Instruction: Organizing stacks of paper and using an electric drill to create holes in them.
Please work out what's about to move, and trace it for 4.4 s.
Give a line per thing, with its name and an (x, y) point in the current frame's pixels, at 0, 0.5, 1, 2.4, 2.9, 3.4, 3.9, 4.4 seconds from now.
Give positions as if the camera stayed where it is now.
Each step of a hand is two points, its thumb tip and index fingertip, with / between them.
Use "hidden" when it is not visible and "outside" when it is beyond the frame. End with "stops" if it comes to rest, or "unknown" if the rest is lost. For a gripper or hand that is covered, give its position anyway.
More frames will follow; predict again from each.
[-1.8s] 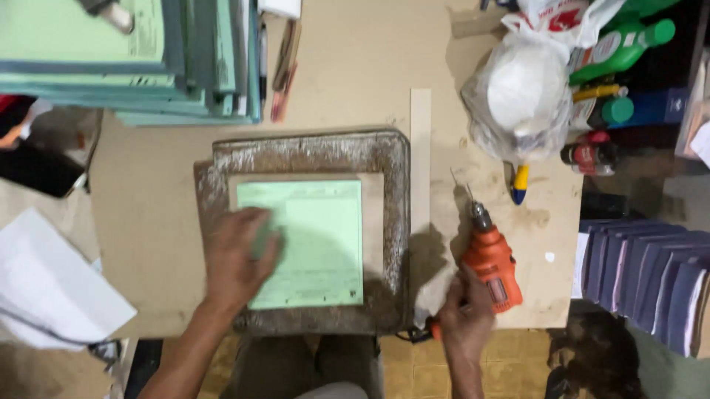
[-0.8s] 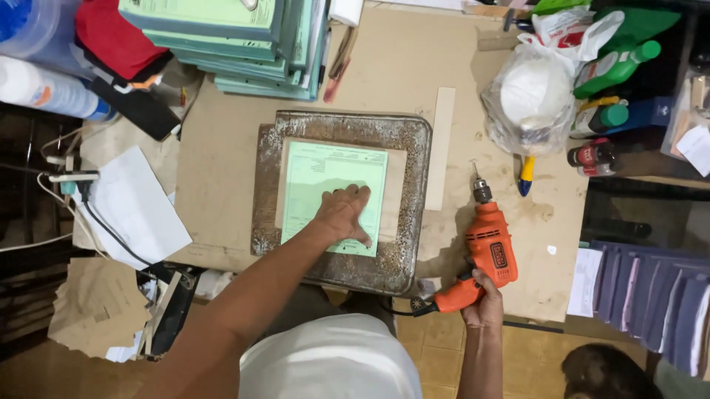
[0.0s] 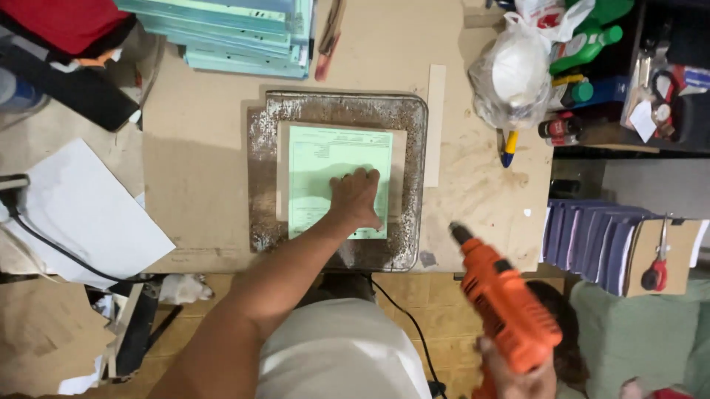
orange electric drill: (508, 308) (442, 306) (433, 300) (422, 282) (418, 277) (416, 272) stops
left hand: (380, 230)/(373, 181) (382, 229)/(373, 179) (383, 232)/(374, 178) (370, 221)/(373, 180) (369, 220)/(374, 188) (372, 220)/(374, 185) (372, 221)/(374, 183) (376, 212)/(374, 184)
right hand: (482, 337)/(495, 336) (440, 350)/(469, 311) (434, 343)/(458, 302) (430, 323)/(451, 277) (428, 319)/(442, 273) (425, 313)/(442, 267) (428, 312)/(436, 264) (429, 310)/(435, 262)

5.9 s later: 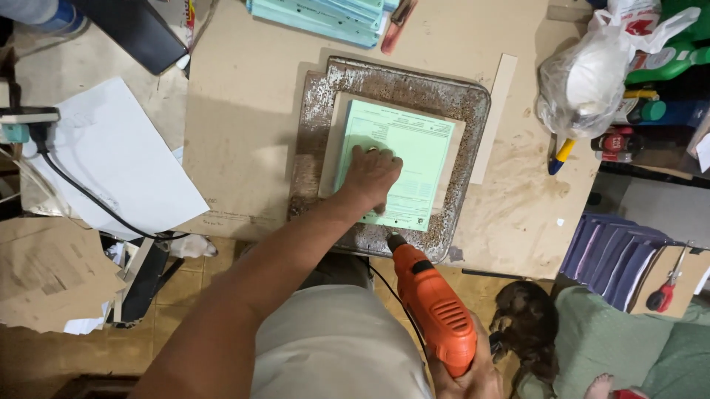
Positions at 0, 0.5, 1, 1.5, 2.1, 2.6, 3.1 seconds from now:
orange electric drill: (434, 303) (428, 298) (426, 295) (422, 286) (418, 279) (416, 276) (412, 272)
right hand: (427, 340)/(461, 305) (420, 338)/(456, 295) (419, 339)/(449, 291) (426, 330)/(441, 284) (423, 324)/(446, 277) (420, 321)/(444, 272) (421, 317)/(439, 270)

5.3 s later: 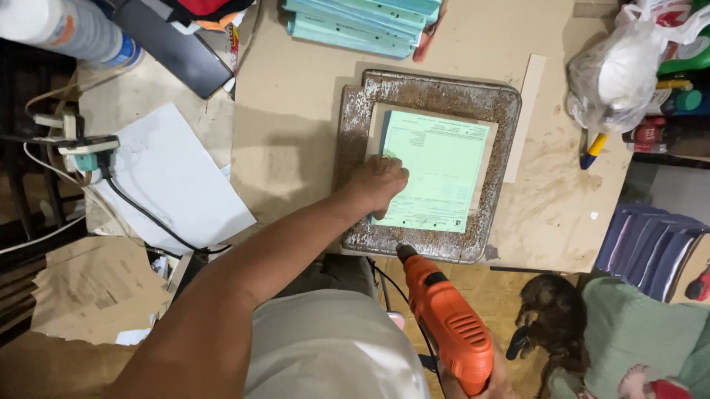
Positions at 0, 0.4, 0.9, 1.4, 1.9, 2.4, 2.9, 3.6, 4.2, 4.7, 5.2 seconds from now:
orange electric drill: (448, 316) (450, 312) (449, 313) (441, 308) (419, 291) (415, 286) (409, 279) (400, 271) (397, 269) (397, 265) (394, 263)
left hand: (374, 207)/(390, 186) (386, 179)/(388, 188) (364, 210)/(384, 188) (369, 205)/(379, 195) (373, 201)/(381, 190) (372, 204)/(386, 185) (371, 203)/(385, 185) (373, 195)/(385, 183) (376, 189)/(386, 183) stops
right hand: (441, 356)/(478, 327) (445, 356)/(482, 327) (442, 356)/(473, 328) (437, 354)/(471, 318) (417, 336)/(456, 291) (416, 336)/(452, 291) (409, 326)/(445, 282) (400, 319)/(436, 274) (400, 319)/(434, 275) (402, 318)/(433, 273) (403, 317)/(427, 269)

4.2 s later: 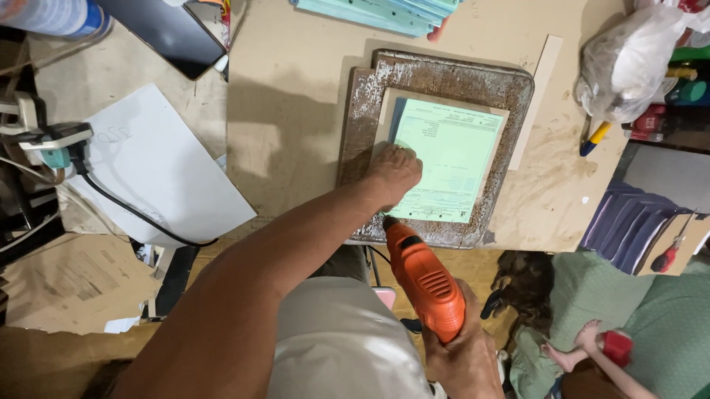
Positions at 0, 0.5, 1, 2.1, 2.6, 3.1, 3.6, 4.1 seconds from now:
orange electric drill: (426, 279) (424, 275) (421, 272) (493, 307) (569, 208) (550, 184) (555, 188) (555, 188)
left hand: (387, 182)/(397, 175) (387, 179)/(396, 175) (387, 181)/(396, 176) (387, 196)/(396, 185) (378, 209)/(399, 165) (383, 199)/(406, 168) (410, 178)/(380, 169) (427, 186)/(400, 176)
right hand: (426, 326)/(456, 279) (426, 323)/(455, 276) (428, 323)/(449, 272) (514, 338)/(501, 330) (576, 236)/(549, 221) (550, 207)/(541, 218) (482, 190)/(485, 178) (468, 184)/(475, 173)

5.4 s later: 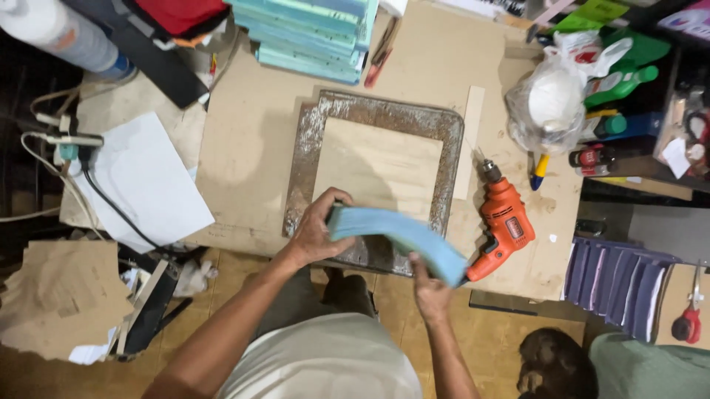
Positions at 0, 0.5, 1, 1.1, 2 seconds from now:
stack of green printed forms: (399, 231) (400, 230) (435, 284) (443, 323) outside
left hand: (357, 238)/(355, 205) (366, 234)/(361, 209) (459, 271)/(448, 246) (469, 304)/(464, 288) (643, 374)/(629, 361)
right hand: (413, 252)/(418, 253) (404, 252)/(409, 240) (452, 310)/(454, 305) (459, 361)/(452, 347) outside

